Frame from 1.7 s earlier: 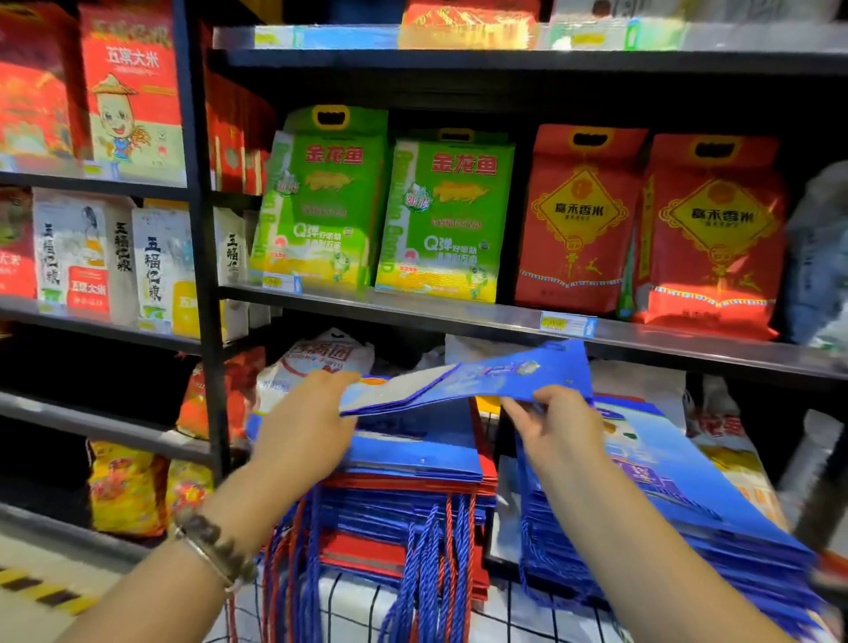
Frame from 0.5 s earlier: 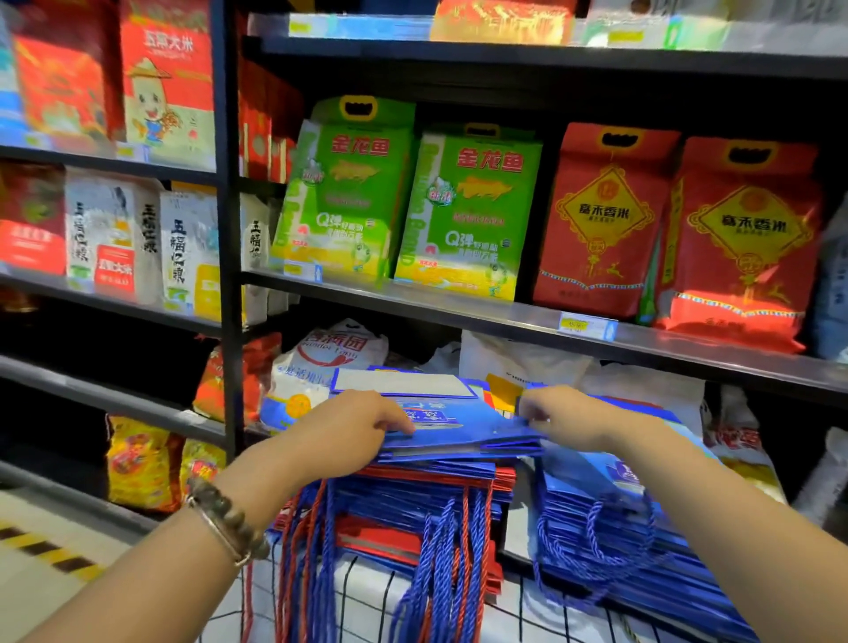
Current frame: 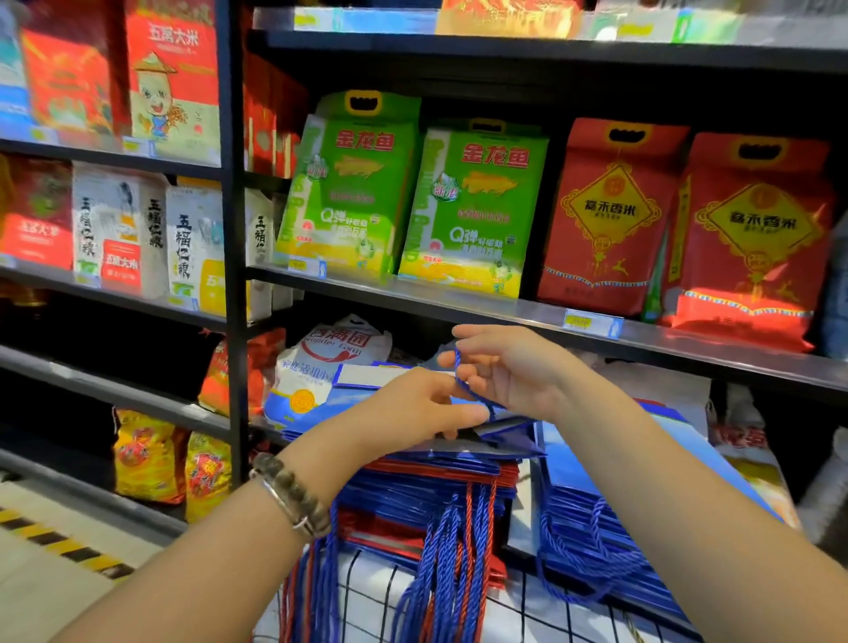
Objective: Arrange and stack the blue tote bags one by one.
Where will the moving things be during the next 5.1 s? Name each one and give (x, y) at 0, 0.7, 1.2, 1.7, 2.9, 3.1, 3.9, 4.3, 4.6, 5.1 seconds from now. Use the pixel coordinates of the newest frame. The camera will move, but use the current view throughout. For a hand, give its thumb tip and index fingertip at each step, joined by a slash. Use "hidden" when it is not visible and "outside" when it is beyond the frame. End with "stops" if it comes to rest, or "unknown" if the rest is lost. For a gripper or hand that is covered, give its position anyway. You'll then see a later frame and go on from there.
blue paper tote bag with rope handles: (424, 414) (424, 414) (399, 414) (396, 409) (410, 407) (419, 403) (408, 406) (398, 404) (384, 378) (421, 267)
left hand: (488, 409)/(485, 422) (423, 343)/(430, 372) (383, 405)/(374, 414) (374, 411)/(342, 422) (383, 421)/(346, 434) (383, 422)/(348, 440) (369, 401)/(363, 436) (312, 379)/(320, 375) (345, 377)/(343, 343) (375, 357)/(373, 320)
right hand: (454, 350)/(445, 334) (424, 357)/(432, 380) (391, 387)/(396, 394) (387, 438)/(386, 436) (375, 427)/(407, 455) (369, 431)/(386, 455) (377, 455)/(384, 417) (393, 433)/(393, 426) (430, 375)/(418, 350) (480, 354)/(491, 327)

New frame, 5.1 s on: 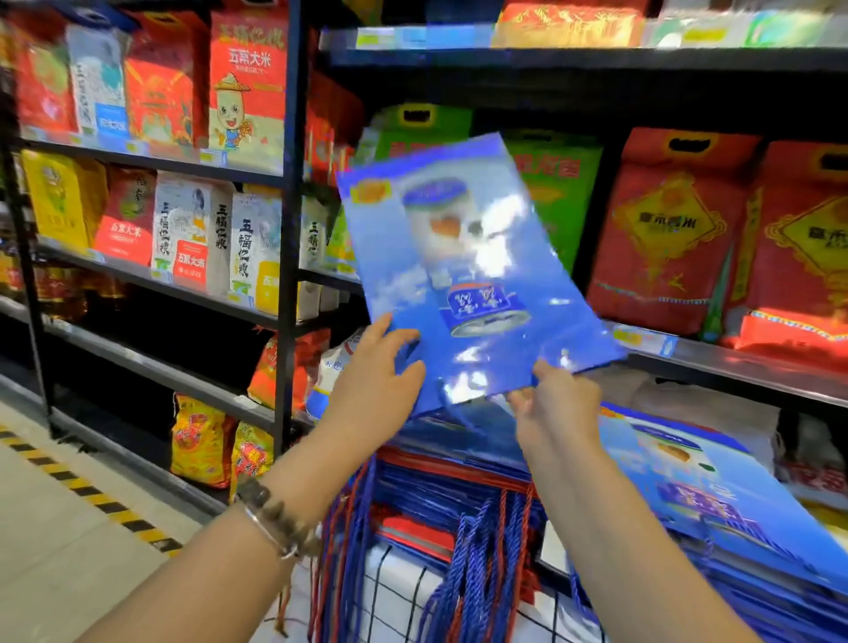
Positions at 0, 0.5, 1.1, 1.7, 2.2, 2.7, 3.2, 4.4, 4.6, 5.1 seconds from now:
blue paper tote bag with rope handles: (466, 272) (434, 406) (443, 406) (448, 399) (446, 402) (451, 408) (442, 414) (437, 408) (438, 407) (454, 413)
left hand: (417, 358)/(417, 322) (386, 411)/(396, 397) (397, 368)/(399, 376) (516, 420)/(498, 429) (517, 417)/(509, 425) (505, 431)/(497, 440) (502, 434)/(494, 441) (498, 446)/(489, 448) (498, 448)/(488, 452) (508, 435)/(505, 432)
right hand: (521, 361)/(534, 335) (526, 482)/(520, 461) (524, 363)/(524, 370) (520, 360)/(513, 363) (528, 437)/(541, 438) (525, 453)/(526, 427) (525, 445)/(524, 449) (520, 439)/(511, 431) (516, 441)/(505, 437) (526, 441)/(528, 449)

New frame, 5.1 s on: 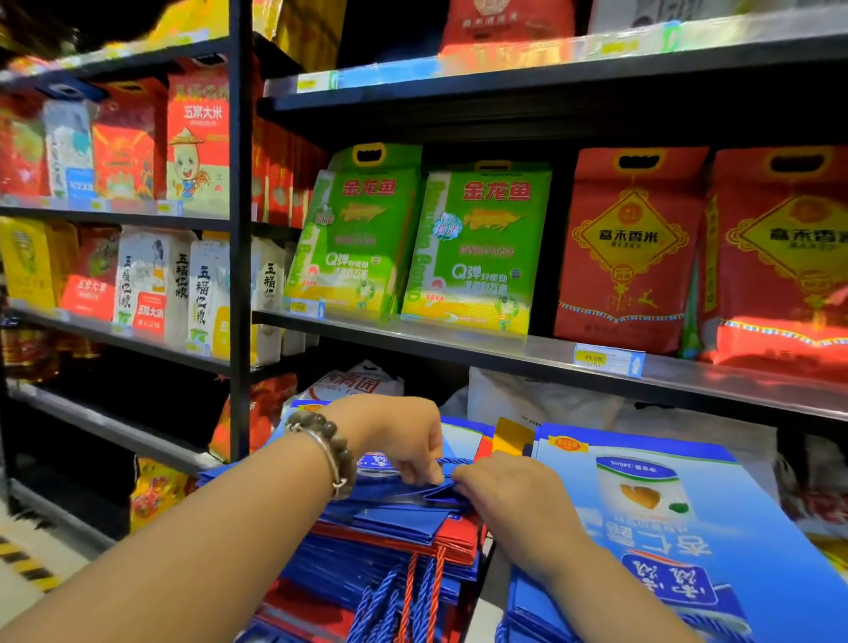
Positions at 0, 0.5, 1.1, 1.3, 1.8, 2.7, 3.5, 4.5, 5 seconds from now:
blue paper tote bag with rope handles: (371, 453) (387, 447) (390, 451) (380, 455) (386, 448) (407, 444) (422, 452) (389, 441) (587, 433)
left hand: (438, 476)/(428, 473) (449, 462)/(448, 464) (442, 477)/(451, 460) (431, 466)/(455, 453) (455, 455)/(447, 475) (465, 459)/(487, 456) (468, 422)/(442, 446) (340, 431)/(311, 412) (497, 414)/(469, 390)
right hand: (458, 483)/(464, 493) (461, 455)/(467, 478) (474, 461)/(475, 477) (464, 458)/(469, 482) (458, 472)/(456, 481) (483, 459)/(466, 473) (479, 472)/(474, 481) (476, 471)/(489, 471) (704, 482)/(697, 466)

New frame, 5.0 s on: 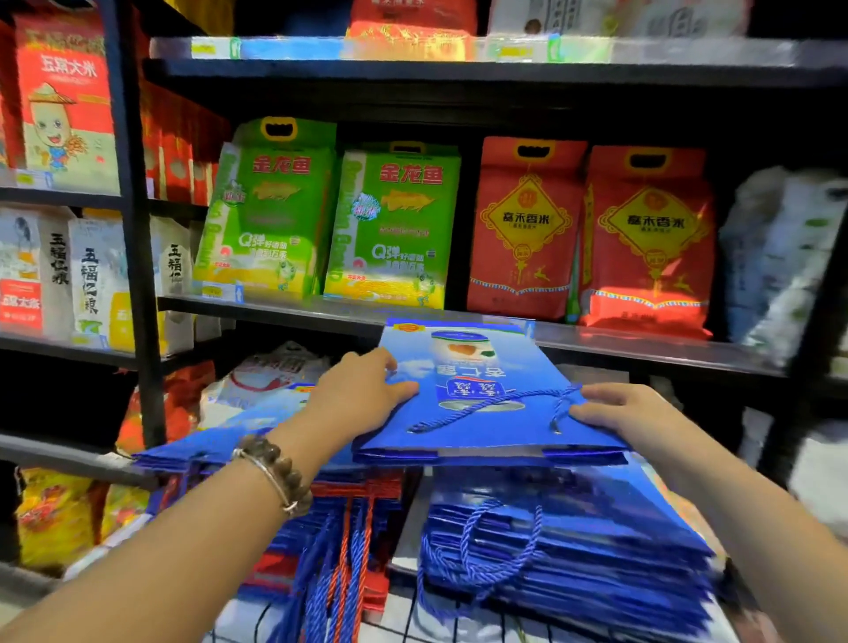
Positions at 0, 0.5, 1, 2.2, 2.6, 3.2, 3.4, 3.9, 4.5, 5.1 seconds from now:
blue paper tote bag with rope handles: (473, 387) (571, 454) (546, 458) (509, 472) stops
blue paper tote bag with rope handles: (258, 431) (258, 431) (258, 431) (307, 428) (304, 438) (300, 446) (298, 446) (308, 442) (316, 448) (312, 441)
left hand: (418, 381)/(394, 363) (483, 416)/(468, 422) (539, 480)/(533, 488) (199, 464)/(205, 459) (235, 442)/(258, 429) (308, 416)/(300, 451) (327, 463)/(314, 503) (333, 444)/(333, 438) (337, 464)/(338, 453) (341, 460)/(364, 459)
right hand: (566, 416)/(562, 406) (636, 458)/(633, 443) (545, 493)/(543, 495) (294, 474)/(306, 463) (305, 487)/(309, 465) (328, 344)/(323, 370) (331, 335)/(325, 358) (337, 485)/(352, 482) (342, 490)/(352, 491) (367, 440)/(373, 459)

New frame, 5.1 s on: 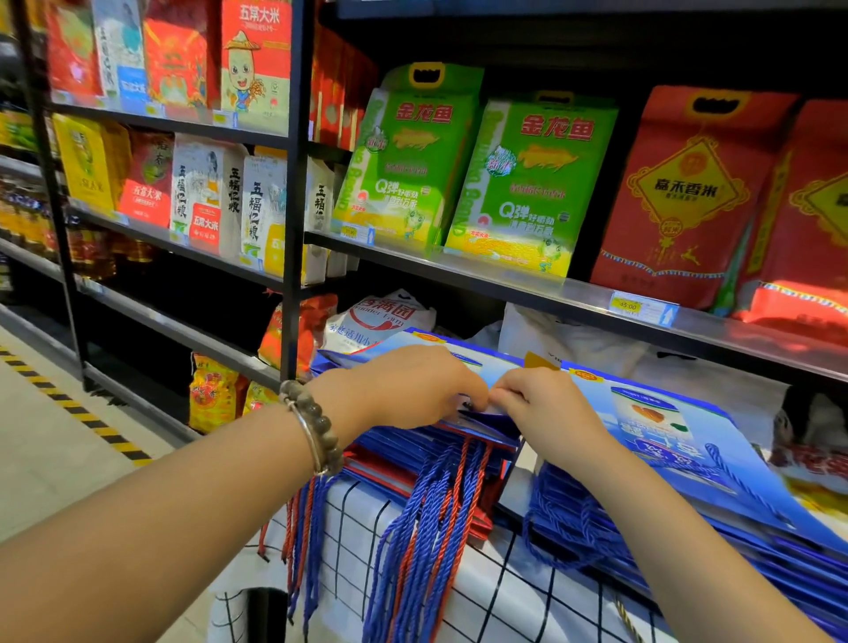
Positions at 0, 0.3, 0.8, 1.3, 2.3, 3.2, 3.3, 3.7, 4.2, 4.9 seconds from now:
blue paper tote bag with rope handles: (437, 375) (434, 377) (430, 377) (429, 383) (479, 315) (445, 375) (448, 376) (438, 375) (417, 383) (425, 381)
left hand: (463, 397)/(482, 401) (467, 389)/(484, 399) (451, 400)/(474, 404) (481, 360)/(475, 378) (471, 303)/(446, 295) (468, 391)/(425, 432) (481, 367)/(452, 402) (505, 417)/(493, 435) (450, 328)/(439, 349) (416, 386)/(380, 386)
right hand: (488, 385)/(490, 404) (488, 387)/(490, 407) (490, 389)/(486, 406) (483, 404)/(480, 419) (525, 312)/(532, 274) (522, 376)/(550, 393) (510, 339)/(525, 359) (514, 300)/(502, 297) (421, 357)/(430, 352) (431, 429)/(432, 407)

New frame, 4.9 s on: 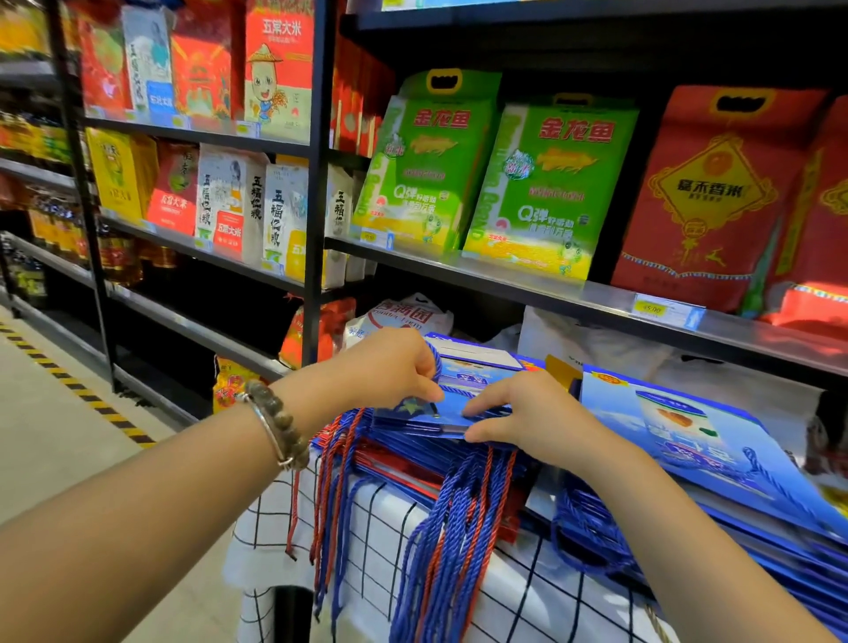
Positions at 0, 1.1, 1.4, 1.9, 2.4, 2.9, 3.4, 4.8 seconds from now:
blue paper tote bag with rope handles: (450, 384) (454, 383) (462, 380) (457, 370) (449, 329) (700, 401) (697, 434) (686, 436)
left hand: (442, 390)/(407, 389) (449, 374)/(426, 399) (435, 352)/(414, 378) (390, 339)/(358, 365) (362, 302)/(367, 302) (591, 349)/(576, 366) (626, 372)/(615, 373) (645, 369)/(660, 370)
right hand: (457, 433)/(457, 411) (448, 402)/(465, 428) (433, 407)/(467, 430) (454, 382)/(446, 379) (510, 347)/(522, 373) (766, 397)/(787, 430) (806, 435)/(837, 430) (687, 429)/(707, 442)

